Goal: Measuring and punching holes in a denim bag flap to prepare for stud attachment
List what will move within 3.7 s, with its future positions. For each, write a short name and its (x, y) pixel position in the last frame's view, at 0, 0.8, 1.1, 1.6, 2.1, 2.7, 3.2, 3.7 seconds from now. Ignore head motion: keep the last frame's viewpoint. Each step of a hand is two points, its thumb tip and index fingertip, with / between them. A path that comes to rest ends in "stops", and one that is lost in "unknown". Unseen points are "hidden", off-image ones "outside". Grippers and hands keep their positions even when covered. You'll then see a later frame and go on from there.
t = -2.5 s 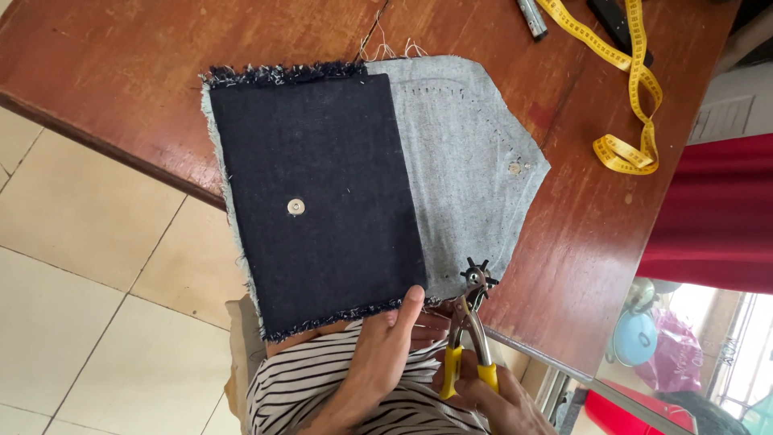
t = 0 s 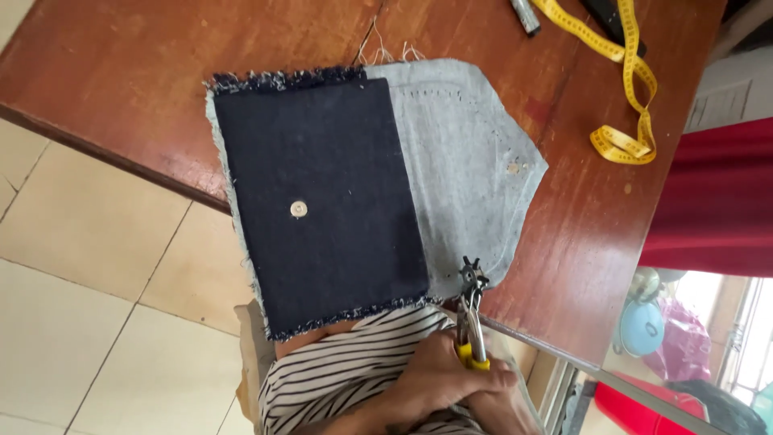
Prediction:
left hand: (513, 377)/(491, 353) (412, 283)/(397, 341) (401, 286)/(407, 332) (401, 285)/(404, 324) (402, 285)/(421, 313) (490, 375)/(471, 342) (516, 379)/(503, 362) (514, 384)/(492, 341)

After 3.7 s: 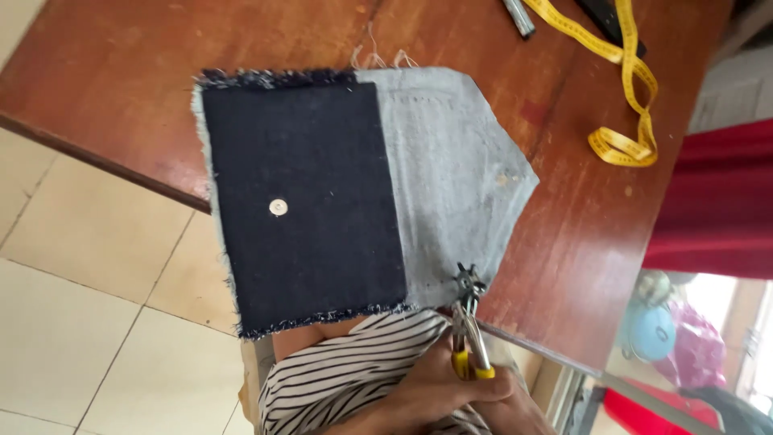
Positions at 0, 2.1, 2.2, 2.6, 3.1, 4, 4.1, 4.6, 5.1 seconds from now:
denim envelope bag: (354, 197) (355, 175) stops
yellow-handled rotary punch pliers: (466, 321) hidden (226, 164) (294, 202) (369, 293) (384, 297) (383, 295) (384, 296) (400, 320)
blue thread snips: hidden outside outside outside (501, 261) (482, 280) (480, 278) (473, 283) (511, 274)
right hand: (466, 407)/(468, 365) outside outside outside (500, 263)/(495, 255) (478, 287)/(480, 269) (475, 286)/(478, 268) (465, 290)/(478, 272) (526, 280)/(507, 270)

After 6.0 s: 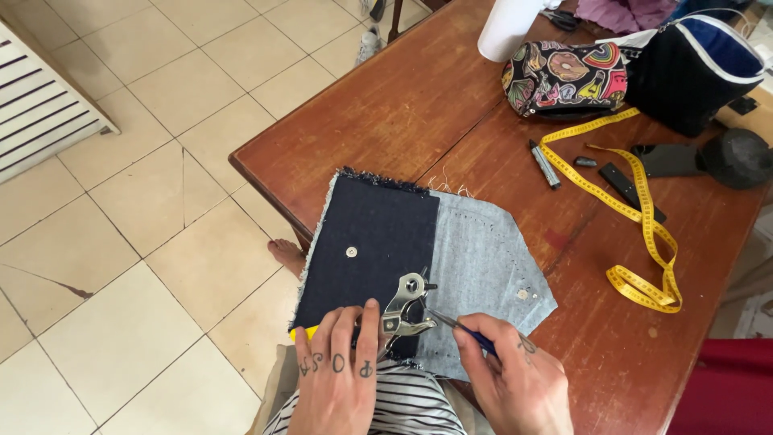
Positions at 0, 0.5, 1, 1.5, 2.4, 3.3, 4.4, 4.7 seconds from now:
yellow-handled rotary punch pliers: (393, 321) (395, 321) (397, 322) (397, 323) (391, 318) (355, 298) (417, 270) (395, 250)
blue thread snips: (466, 332) (467, 331) (465, 329) (462, 330) (477, 313) (641, 283) (588, 289) (588, 289)
left hand: (369, 339)/(371, 302) (385, 337)/(373, 301) (377, 337)/(376, 301) (376, 338)/(376, 303) (360, 324)/(375, 298) (330, 330)/(343, 281) (397, 314)/(410, 329) (380, 298)/(398, 317)
right hand: (462, 336)/(469, 322) (463, 336)/(471, 322) (461, 336)/(469, 322) (456, 335)/(466, 319) (468, 318)/(470, 310) (633, 282)/(648, 286) (443, 347)/(437, 376) (439, 321)/(436, 341)

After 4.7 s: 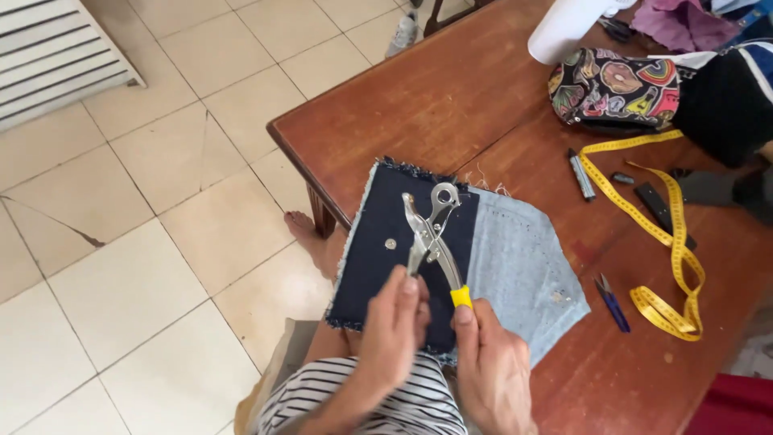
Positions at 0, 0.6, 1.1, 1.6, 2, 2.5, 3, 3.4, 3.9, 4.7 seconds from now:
denim envelope bag: (449, 266) (449, 266) (449, 266) (449, 266) (449, 266) (449, 266) (449, 266) (449, 266) (449, 266) (456, 249)
yellow-handled rotary punch pliers: (430, 237) (392, 219) (428, 197) (431, 191) (458, 244) (487, 267) (491, 273) (482, 252) (560, 289) outside
left hand: (412, 282)/(426, 303) (392, 265)/(412, 286) (423, 230)/(444, 249) (424, 231)/(444, 258) (448, 287)/(438, 279) (460, 310)/(448, 288) (465, 311)/(449, 292) (460, 301)/(447, 288) (520, 323)/(531, 321) (400, 303)/(389, 298)
right hand: (466, 312)/(458, 332) (444, 292)/(441, 305) (462, 282)/(475, 278) (503, 269)/(506, 267) (482, 282)/(472, 248) (490, 298)/(474, 242) (492, 303)/(472, 243) (484, 289)/(471, 251) (552, 379)/(505, 306) outside

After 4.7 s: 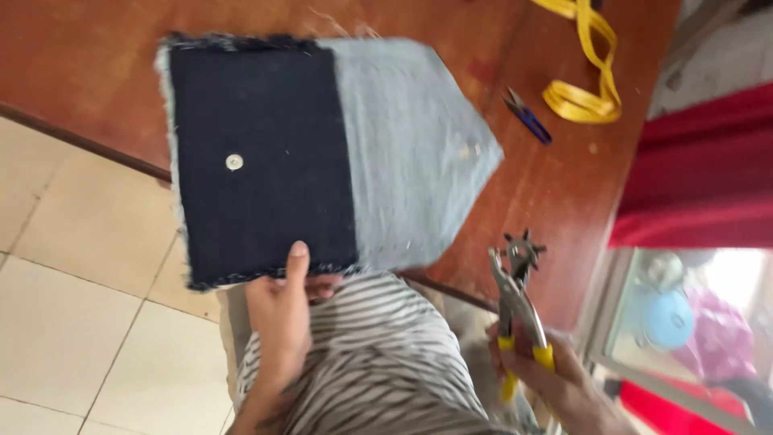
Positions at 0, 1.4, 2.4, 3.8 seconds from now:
denim envelope bag: (316, 157) (335, 154) (321, 164) (297, 148)
yellow-handled rotary punch pliers: (516, 302) (472, 330) (447, 300) (444, 298)
left hand: (297, 244)/(290, 238) (385, 258)/(394, 283) (405, 260)/(399, 306) (389, 252)/(376, 295)
right hand: (504, 350)/(489, 335) (477, 383)/(463, 340) (432, 337)/(425, 330) (437, 343)/(422, 324)

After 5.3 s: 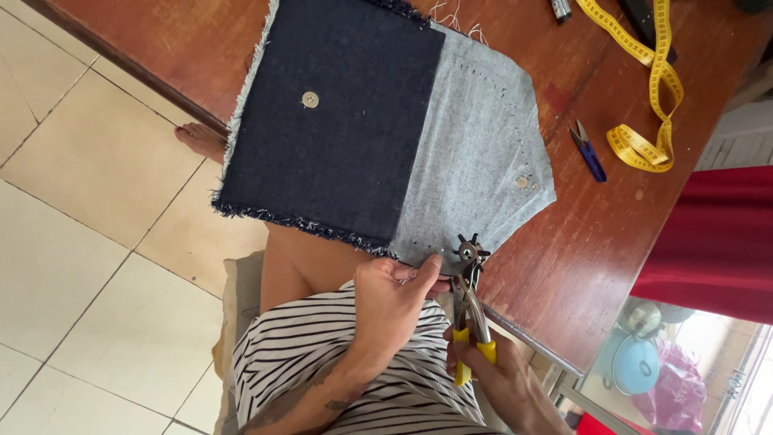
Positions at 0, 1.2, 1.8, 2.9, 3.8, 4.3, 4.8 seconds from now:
left hand: (442, 257)/(441, 288) (497, 343)/(473, 327) (409, 257)/(399, 260) (400, 261)/(394, 266) (499, 334)/(481, 332) (508, 353)/(484, 335) (435, 268)/(436, 301)
right hand: (461, 346)/(446, 349) (446, 340)/(438, 335) (474, 346)/(468, 336) (465, 340)/(466, 348) unknown

